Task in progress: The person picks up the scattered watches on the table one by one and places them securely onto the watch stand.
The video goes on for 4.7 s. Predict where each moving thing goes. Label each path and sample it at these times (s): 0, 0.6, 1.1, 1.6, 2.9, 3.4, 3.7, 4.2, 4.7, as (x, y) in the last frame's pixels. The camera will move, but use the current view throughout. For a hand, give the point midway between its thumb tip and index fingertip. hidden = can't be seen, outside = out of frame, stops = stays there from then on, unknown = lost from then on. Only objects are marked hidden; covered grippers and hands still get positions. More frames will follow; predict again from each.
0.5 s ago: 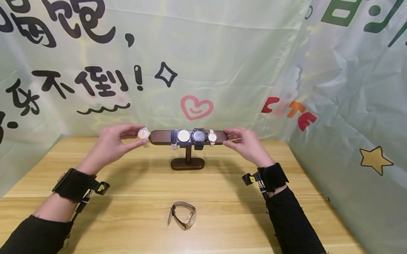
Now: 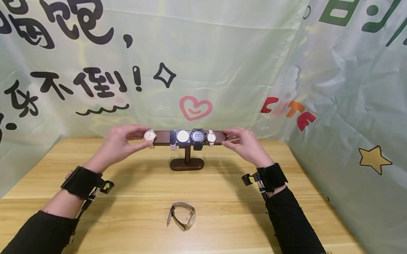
small white watch with pale strap: (150, 135) (155, 137) (159, 137) (161, 137) stops
left hand: (153, 138) (160, 139) (163, 139) (165, 139) (167, 139) (167, 139) (167, 139) (162, 143) (184, 201)

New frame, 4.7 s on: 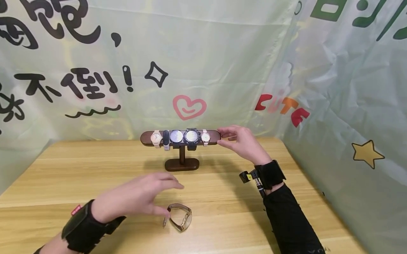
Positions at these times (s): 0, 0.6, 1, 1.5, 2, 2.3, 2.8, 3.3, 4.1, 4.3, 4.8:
gold-rimmed watch with brown strap: (184, 221) (185, 221) (185, 222) (185, 211) (182, 181) (180, 171) (175, 160) (177, 162) (177, 159) (179, 157) (199, 146)
left hand: (179, 203) (187, 220) (185, 223) (185, 212) (181, 183) (177, 174) (172, 164) (174, 165) (175, 164) (173, 162) (150, 144)
right hand: (221, 138) (222, 138) (220, 140) (218, 140) (215, 142) (210, 145) (190, 158) (179, 166) (180, 162) (182, 160) (201, 149)

